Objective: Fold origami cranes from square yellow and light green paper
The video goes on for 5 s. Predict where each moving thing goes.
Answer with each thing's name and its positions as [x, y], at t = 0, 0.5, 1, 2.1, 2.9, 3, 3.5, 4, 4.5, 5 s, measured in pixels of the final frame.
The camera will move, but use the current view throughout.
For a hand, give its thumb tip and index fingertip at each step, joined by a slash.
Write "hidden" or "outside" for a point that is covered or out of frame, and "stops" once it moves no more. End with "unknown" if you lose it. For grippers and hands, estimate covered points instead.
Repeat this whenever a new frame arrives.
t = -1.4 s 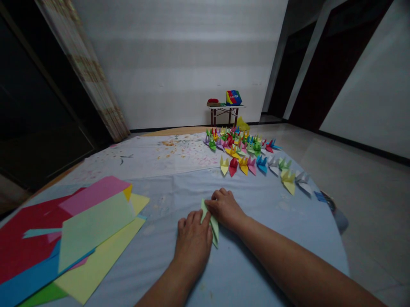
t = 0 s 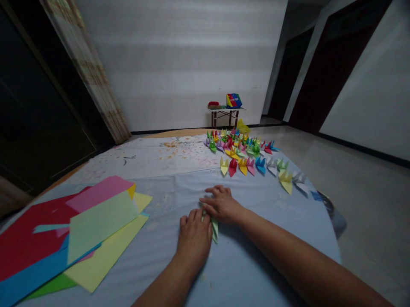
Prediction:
light green folded origami paper: [213, 223] [211, 219] [212, 221] [210, 219] [213, 222] [212, 220] [212, 217] [210, 215] [210, 214] [216, 202]
left hand: [209, 225]/[213, 215] [209, 224]/[212, 212] [209, 227]/[211, 213] [214, 253]/[212, 229] [217, 234]/[214, 214] [223, 244]/[218, 218] [225, 251]/[221, 223] [226, 262]/[223, 229] [226, 256]/[223, 234] [204, 232]/[201, 218]
right hand: [206, 207]/[201, 201] [208, 199]/[204, 194] [210, 209]/[203, 204] [210, 211]/[204, 205] [210, 212]/[204, 205] [210, 212]/[204, 205] [213, 205]/[209, 192] [212, 216]/[209, 199] [206, 204]/[209, 202] [224, 199]/[229, 181]

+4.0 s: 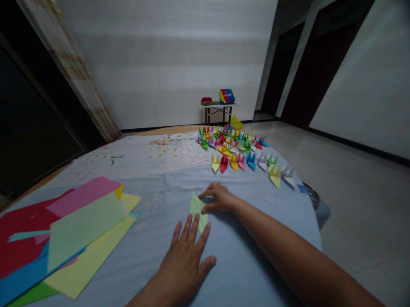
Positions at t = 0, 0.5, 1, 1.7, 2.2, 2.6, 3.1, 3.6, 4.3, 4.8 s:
light green folded origami paper: [199, 212] [199, 211] [206, 199] [206, 205] [203, 207] stops
left hand: [214, 258]/[212, 226] [214, 252]/[212, 230] [192, 230]/[189, 216] [209, 216]/[202, 201] [194, 213]/[195, 207] [194, 213]/[195, 207] [193, 212]/[194, 208] [193, 214]/[196, 211] [195, 217]/[196, 212] [197, 217]/[195, 213]
right hand: [202, 213]/[199, 197] [196, 202]/[199, 200] [214, 196]/[219, 178] [209, 201]/[206, 199] [208, 202]/[203, 197] stops

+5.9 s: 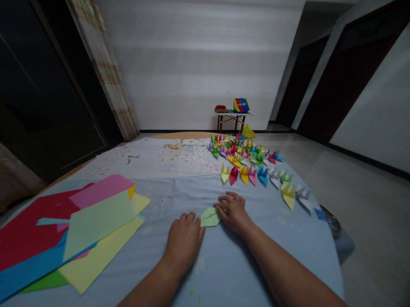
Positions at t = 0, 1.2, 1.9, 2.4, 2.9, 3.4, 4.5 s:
left hand: [204, 227]/[202, 223] [205, 225]/[208, 222] [208, 225]/[209, 224] [207, 223]/[209, 222] [208, 225]/[208, 227] [207, 220]/[206, 225] [210, 232]/[213, 224]
right hand: [217, 209]/[213, 206] [223, 220]/[217, 217] [214, 223]/[213, 221] [213, 217]/[215, 219] [214, 224]/[213, 224] [213, 219]/[216, 221] [217, 214]/[221, 216]

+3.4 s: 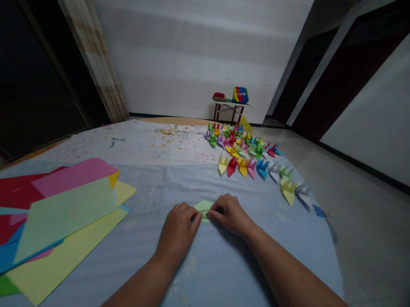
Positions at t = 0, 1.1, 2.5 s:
left hand: [202, 215]/[200, 221] [205, 229]/[208, 219] [205, 231]/[209, 220]

